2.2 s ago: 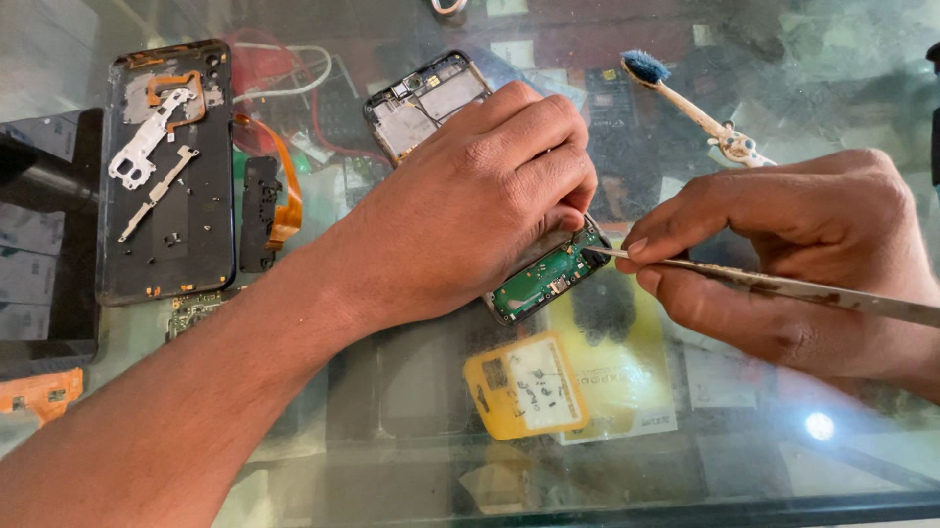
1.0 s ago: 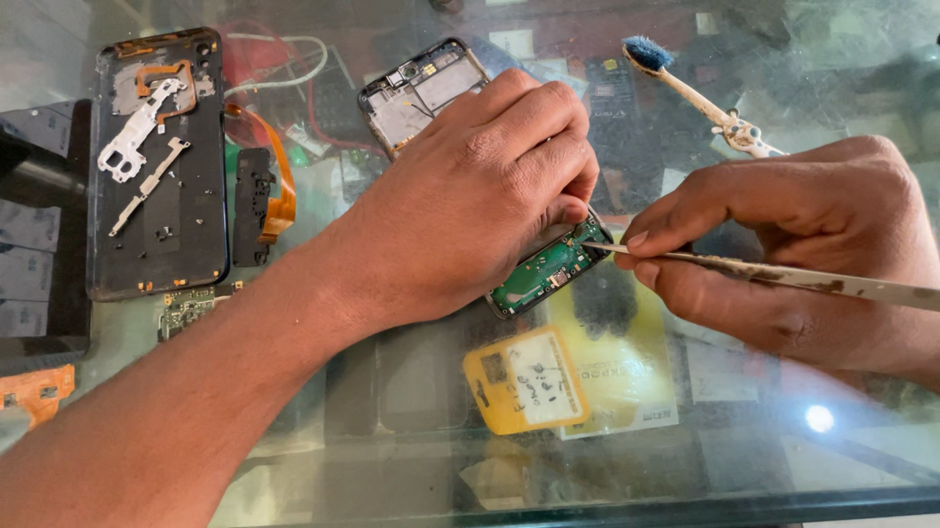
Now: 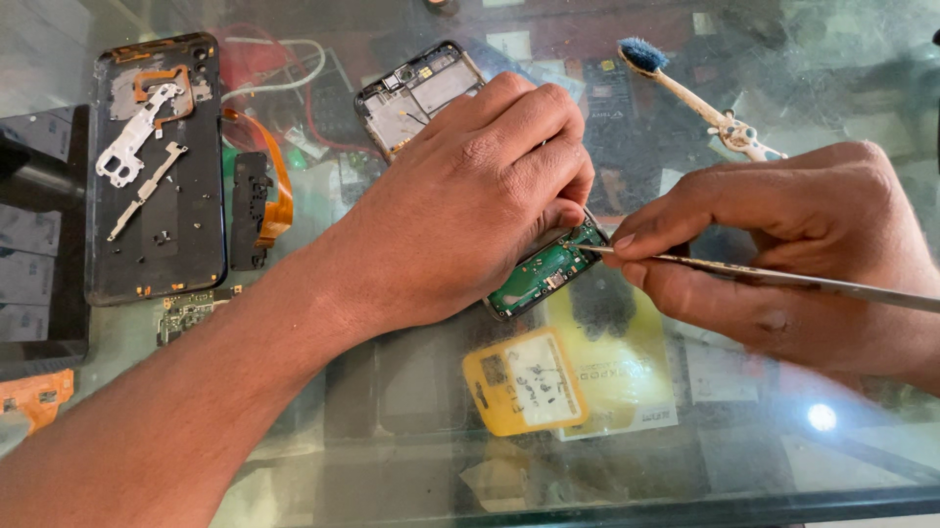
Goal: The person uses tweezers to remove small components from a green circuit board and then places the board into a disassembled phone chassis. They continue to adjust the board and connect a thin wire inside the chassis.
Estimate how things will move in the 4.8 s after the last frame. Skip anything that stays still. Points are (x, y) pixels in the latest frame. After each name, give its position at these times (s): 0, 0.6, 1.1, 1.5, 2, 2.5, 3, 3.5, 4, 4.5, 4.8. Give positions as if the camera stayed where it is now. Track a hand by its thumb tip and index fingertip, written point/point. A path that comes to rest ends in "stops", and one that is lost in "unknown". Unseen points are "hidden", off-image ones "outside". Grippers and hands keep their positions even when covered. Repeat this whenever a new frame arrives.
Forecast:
flat metal tweezers: (771, 276) (765, 318) (764, 317) (765, 318) (764, 312) (764, 312) (767, 323) (762, 303) (763, 298) stops
right hand: (642, 275)/(645, 254) (645, 299)/(642, 272) (646, 293)/(648, 272) (651, 294)/(651, 277) (648, 295)/(649, 272) (646, 290)/(651, 268) (647, 293)/(649, 274) (653, 279)/(642, 264) (658, 286)/(639, 262) (655, 283)/(642, 263) (647, 283)/(636, 259)

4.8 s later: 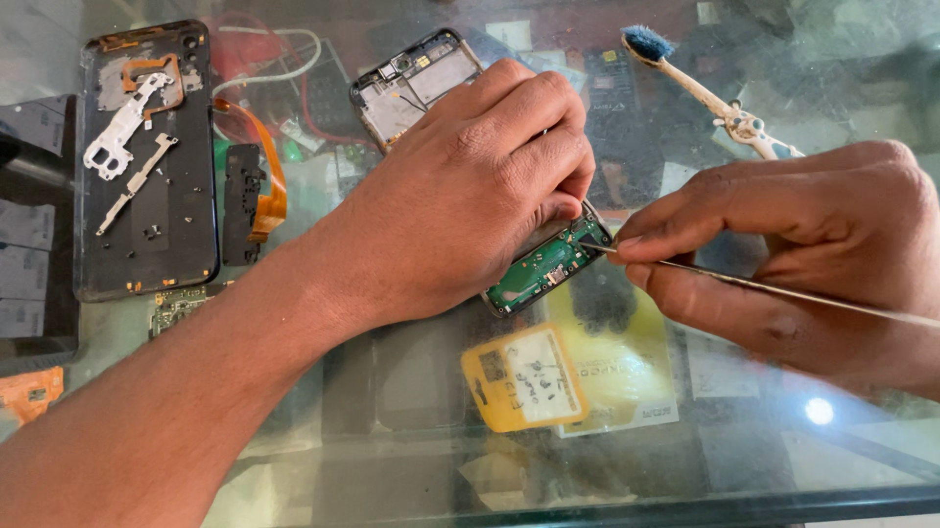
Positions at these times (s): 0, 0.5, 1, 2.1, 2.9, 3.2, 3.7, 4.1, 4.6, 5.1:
flat metal tweezers: (767, 287) (765, 269) (764, 273) (772, 267) (769, 275) (768, 268) (781, 247) (786, 240) (779, 277) (769, 275)
thin black wire: hidden hidden hidden hidden hidden hidden (563, 218) (553, 189) (556, 210) (563, 221)
left hand: (578, 219)/(560, 191) (576, 221)/(558, 193) (574, 222)/(559, 191) (584, 212)/(575, 187) (566, 209)/(558, 197) (557, 202)/(552, 196) (554, 198)/(549, 192) (518, 182)/(520, 189) (518, 201)/(539, 186) (543, 215)/(552, 219)
right hand: (649, 279)/(638, 254) (649, 266)/(642, 247) (649, 268)/(642, 256) (661, 258)/(641, 236) (648, 267)/(642, 248) (658, 258)/(648, 242) (682, 239)/(663, 222) (677, 217)/(650, 209) (648, 253)/(622, 219) (654, 257)/(628, 224)

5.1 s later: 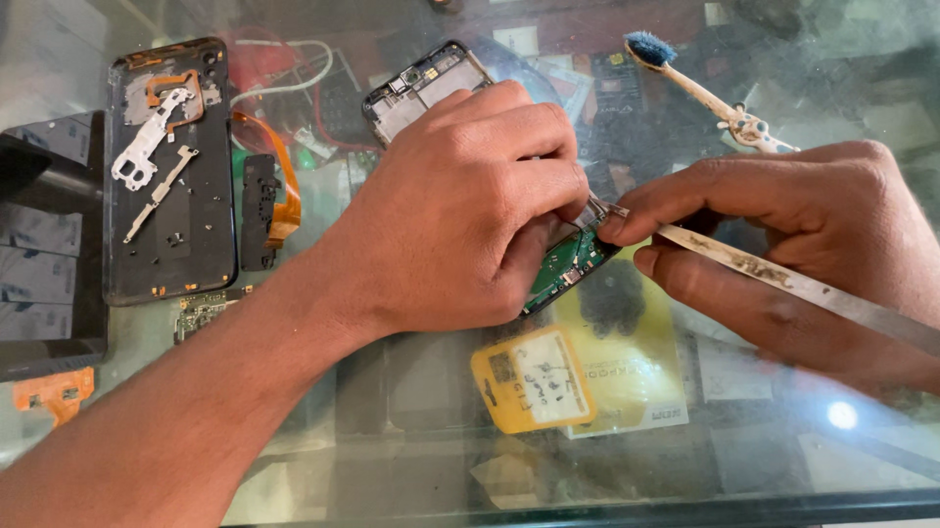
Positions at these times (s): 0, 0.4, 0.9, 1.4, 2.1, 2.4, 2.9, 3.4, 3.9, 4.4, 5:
flat metal tweezers: (778, 276) (773, 269) (772, 261) (790, 245) (787, 233) (790, 237) (796, 184) (787, 176) (779, 173) (774, 165) (782, 201)
thin black wire: (570, 224) (579, 228) hidden hidden hidden hidden (695, 115) (730, 136) (699, 123) (709, 118) hidden
left hand: (550, 218)/(558, 222) (548, 224)/(573, 200) (549, 226)/(567, 222) (583, 194)/(614, 173) (582, 226)/(647, 192) (611, 231)/(658, 199) (607, 245)/(621, 227) (610, 267)/(599, 257) (653, 274)/(607, 214) (614, 253)/(668, 230) (634, 251)/(695, 215)
right hand: (662, 258)/(635, 226) (649, 250)/(633, 232) (651, 245)/(646, 227) (678, 220)/(626, 224) (658, 253)/(669, 224) (665, 256)/(672, 220) (690, 234)/(717, 198) (676, 244)/(687, 232) (696, 224)/(715, 189) (697, 224)/(717, 177) (694, 236)/(702, 197)

